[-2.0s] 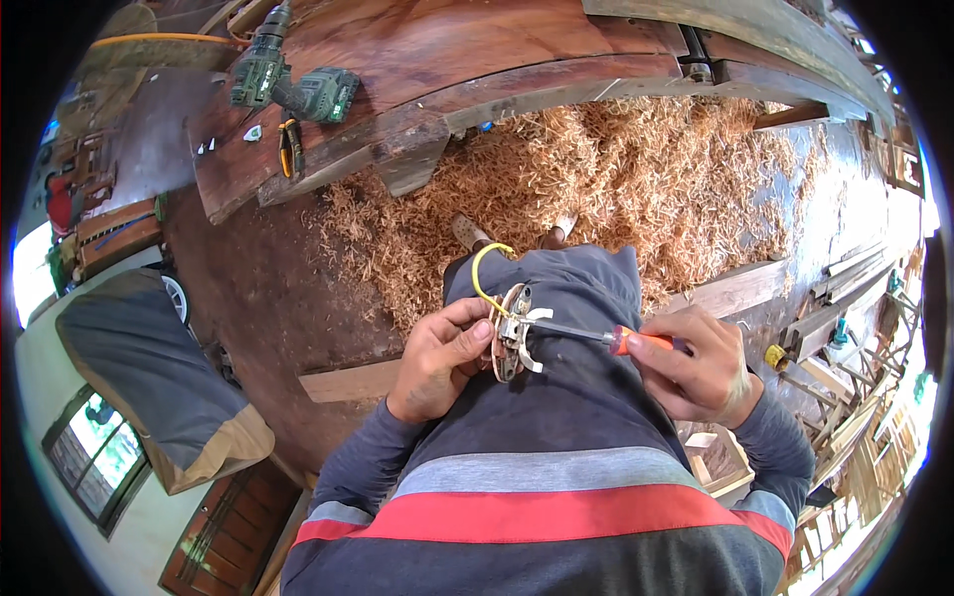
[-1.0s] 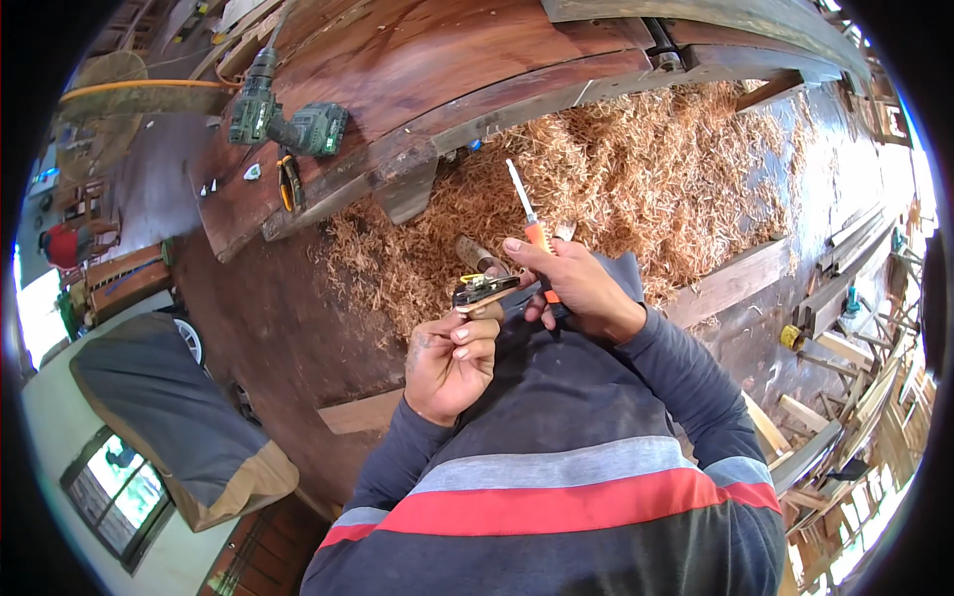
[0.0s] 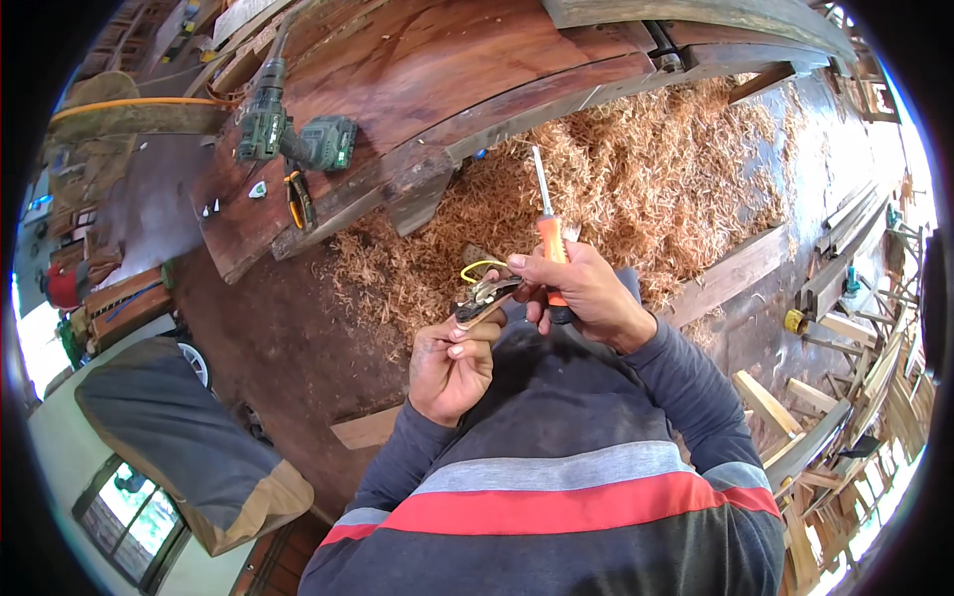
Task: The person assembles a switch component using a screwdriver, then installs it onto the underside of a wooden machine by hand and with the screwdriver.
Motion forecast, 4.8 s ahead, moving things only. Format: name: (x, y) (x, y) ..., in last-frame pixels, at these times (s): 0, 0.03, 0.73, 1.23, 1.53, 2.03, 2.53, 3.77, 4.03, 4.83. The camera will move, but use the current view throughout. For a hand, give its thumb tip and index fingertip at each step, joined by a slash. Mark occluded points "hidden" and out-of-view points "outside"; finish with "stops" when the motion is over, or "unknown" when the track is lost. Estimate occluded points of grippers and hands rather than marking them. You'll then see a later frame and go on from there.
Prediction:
orange-handled screwdriver: (549, 223) (545, 225) (472, 250) (479, 243) (511, 225) (543, 208) (554, 227) (473, 246) (502, 225) (521, 68)
switch plate with yellow wire: (486, 299) (483, 301) (413, 328) (418, 321) (447, 313) (473, 300) (479, 298) (419, 310) (436, 295) (541, 229)
left hand: (463, 324)/(494, 281) (459, 327)/(491, 282) (391, 352)/(433, 308) (387, 313)/(432, 303) (413, 308)/(469, 300) (444, 296)/(477, 300) (474, 334)/(483, 260) (423, 329)/(400, 282) (419, 316)/(420, 267) (499, 242)/(506, 225)
right hand: (521, 257)/(516, 278) (517, 256)/(512, 278) (433, 288)/(446, 307) (438, 284)/(468, 306) (464, 274)/(493, 288) (493, 267)/(520, 269) (509, 290)/(533, 279) (441, 309)/(441, 291) (474, 288)/(470, 275) (531, 86)/(523, 65)

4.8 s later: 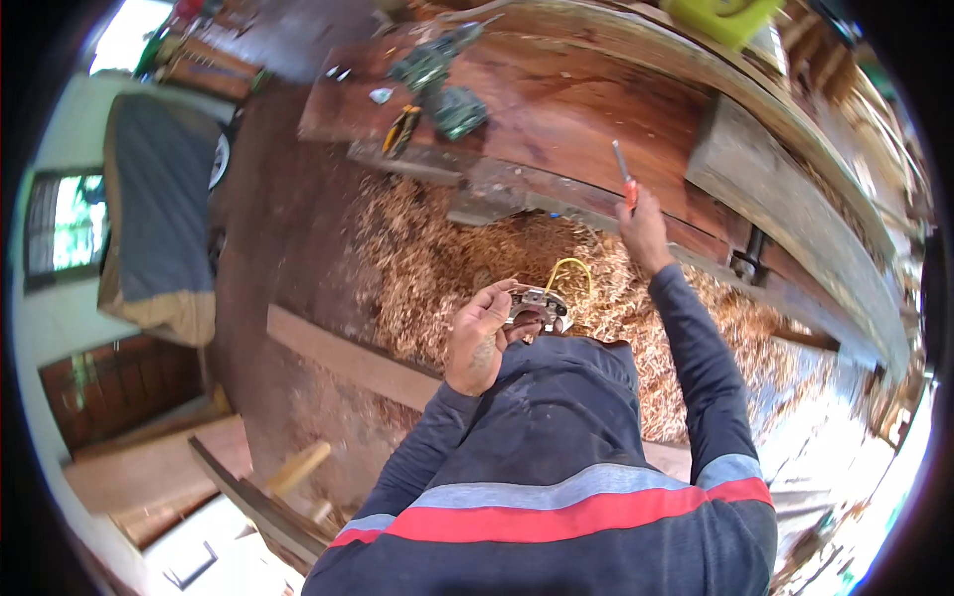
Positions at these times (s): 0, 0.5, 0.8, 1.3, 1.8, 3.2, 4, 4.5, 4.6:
orange-handled screwdriver: (629, 185) (607, 136) (612, 141) (612, 141) (612, 141) hidden hidden hidden hidden
switch plate with yellow wire: (535, 307) (504, 325) (511, 309) (526, 287) (538, 247) (523, 200) (525, 197) (528, 192) (531, 190)
left hand: (500, 291)/(516, 284) (476, 333)/(477, 323) (472, 306)/(474, 292) (508, 282)/(509, 279) (520, 243)/(522, 238) (508, 200)/(505, 188) (512, 194)/(511, 187) (519, 190)/(516, 180) (523, 187)/(520, 178)
right hand: (624, 204)/(633, 184) (609, 156)/(614, 127) (595, 277)/(588, 259) (549, 297)/(554, 288) (560, 249)/(560, 243) (538, 203)/(536, 198) stops

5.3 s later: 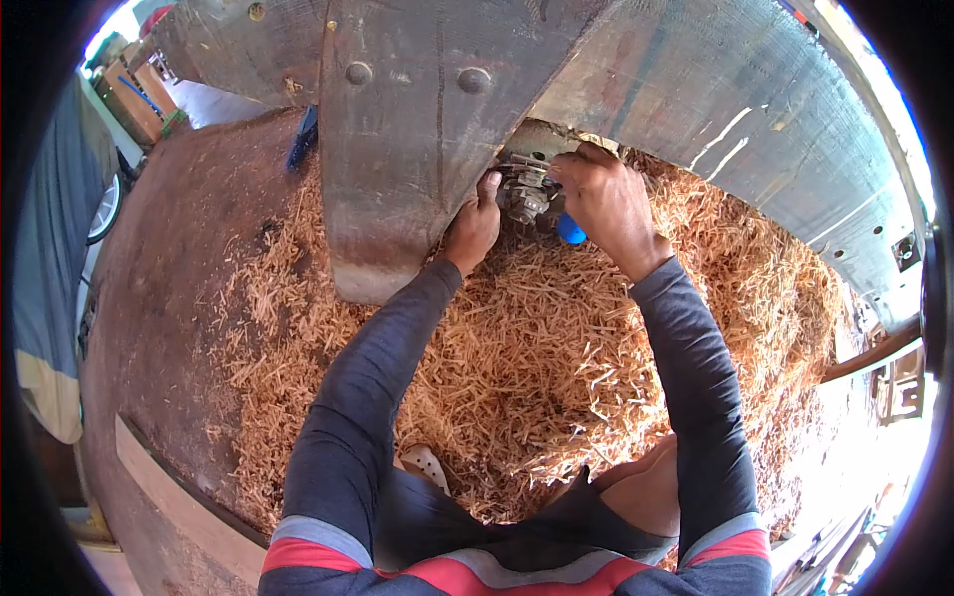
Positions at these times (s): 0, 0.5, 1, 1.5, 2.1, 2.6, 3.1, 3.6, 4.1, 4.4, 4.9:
switch plate with yellow wire: (525, 171) (526, 170) (530, 172) (533, 173) (528, 172) (556, 166) (641, 216) (641, 260) stops
left hand: (493, 177)/(491, 165) (493, 178)/(492, 169) (496, 181)/(494, 171) (502, 177)/(501, 168) (493, 175)/(496, 166) (496, 173)/(493, 175) (502, 160)/(503, 164) (495, 170)/(489, 171) (502, 163)/(503, 167) (485, 158)/(489, 171) (502, 163)/(505, 167)
right hand: (577, 181)/(564, 176) (565, 171)/(565, 170) (557, 166)/(557, 163) (560, 169)/(563, 167) (566, 173)/(563, 173) (591, 167)/(596, 167) (684, 199)/(687, 208) (681, 242)/(686, 247) (671, 243)/(674, 243) (673, 237)/(677, 238) (680, 237)/(685, 240)

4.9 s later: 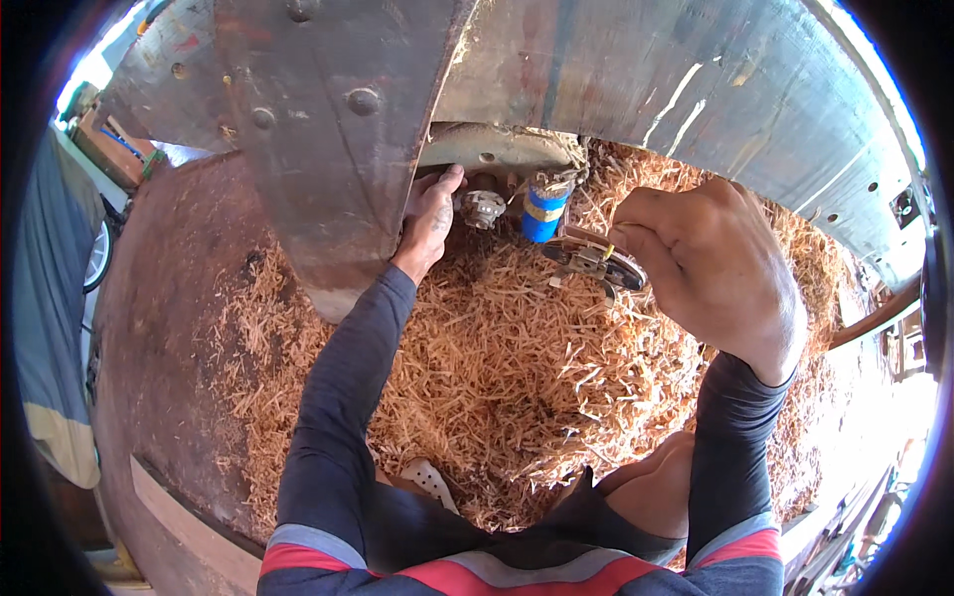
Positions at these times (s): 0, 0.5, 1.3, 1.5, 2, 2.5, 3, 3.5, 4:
switch plate with yellow wire: (595, 261) (596, 260) (611, 264) (618, 263) (627, 255) (628, 256) (622, 249) (665, 92) outside
left hand: (459, 167)/(464, 171) (462, 170)/(462, 172) (459, 168)/(458, 168) (451, 169)/(457, 173) (452, 175)/(441, 170) (476, 187)/(463, 194) (479, 184)/(462, 197) (487, 212)/(484, 218) (504, 190)/(500, 205)
right hand: (636, 226)/(643, 229) (630, 228)/(642, 232) (646, 219)/(655, 228) (648, 222)/(656, 224) (660, 228)/(657, 209) (666, 228)/(663, 213) (655, 217)/(653, 208) (792, 127)/(776, 120) (809, 13)/(817, 19)

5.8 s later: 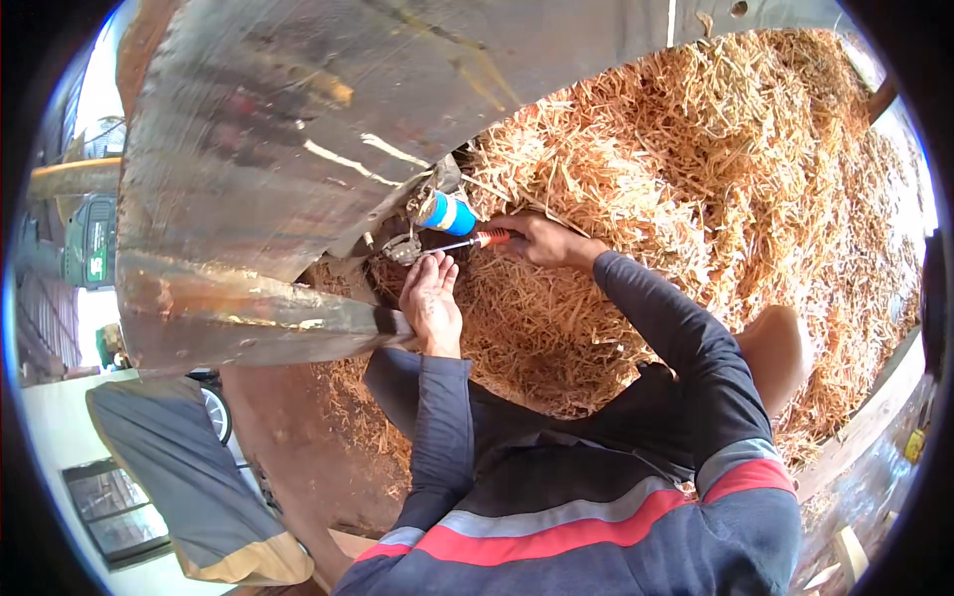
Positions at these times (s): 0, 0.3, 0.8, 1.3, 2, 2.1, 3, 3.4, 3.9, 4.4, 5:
orange-handled screwdriver: (480, 240) (473, 244) (466, 249) (455, 256) (456, 251) (465, 250) (474, 246) (474, 243) (473, 241) (466, 247) (460, 312)
small metal centrifugal mechanism: (402, 250) (402, 250) (402, 250) (402, 250) (402, 250) (402, 250) (402, 250) (402, 250) (402, 250) (411, 250) (407, 332)
left hand: (425, 262)/(427, 251) (423, 258)/(425, 251) (419, 261)/(422, 259) (407, 266)/(408, 265) (422, 251)/(421, 259) (425, 251)/(420, 261) (425, 254)/(426, 256) (446, 242)/(441, 251) (441, 248)/(438, 248) (393, 233)/(400, 227) (386, 325)/(392, 308)
right hand: (507, 249)/(484, 229) (496, 253)/(479, 233) (485, 246)/(477, 242) (456, 248)/(456, 257) (463, 253)/(455, 234) (471, 261)/(459, 255) (490, 249)/(480, 238) (487, 254)/(486, 233) (484, 253)/(476, 236) (472, 260)/(464, 242) (475, 322)/(459, 303)

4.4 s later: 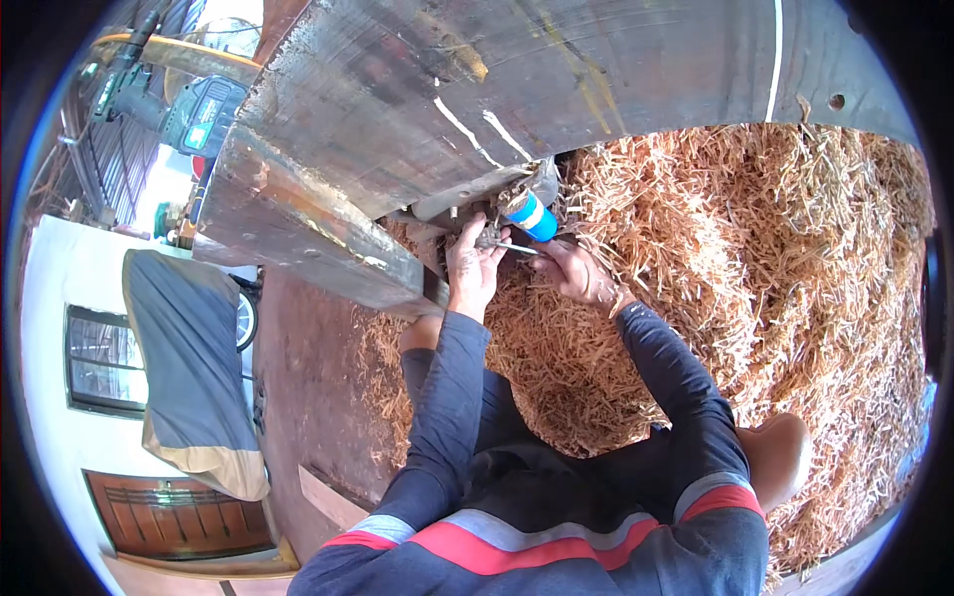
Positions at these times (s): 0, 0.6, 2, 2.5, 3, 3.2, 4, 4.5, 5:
orange-handled screwdriver: (538, 253) (511, 309) hidden (216, 71) (216, 71) (216, 71) (216, 71) hidden hidden
switch plate with yellow wire: hidden hidden outside outside outside outside (345, 186) (485, 278) (487, 230)
small metal centrifugal mechanism: (487, 235) (455, 304) (179, 206) hidden hidden hidden hidden hidden hidden
left hand: (477, 215)/(485, 214) (439, 293)/(451, 281) (184, 178)/(199, 189) (204, 166)/(207, 184) (145, 285)/(145, 274) (316, 251)/(280, 212) (429, 208)/(378, 116) (479, 290)/(472, 265) (472, 239)/(470, 227)
right hand: (539, 267)/(538, 249) (521, 324)/(512, 301) (304, 28)/(309, 16) unknown

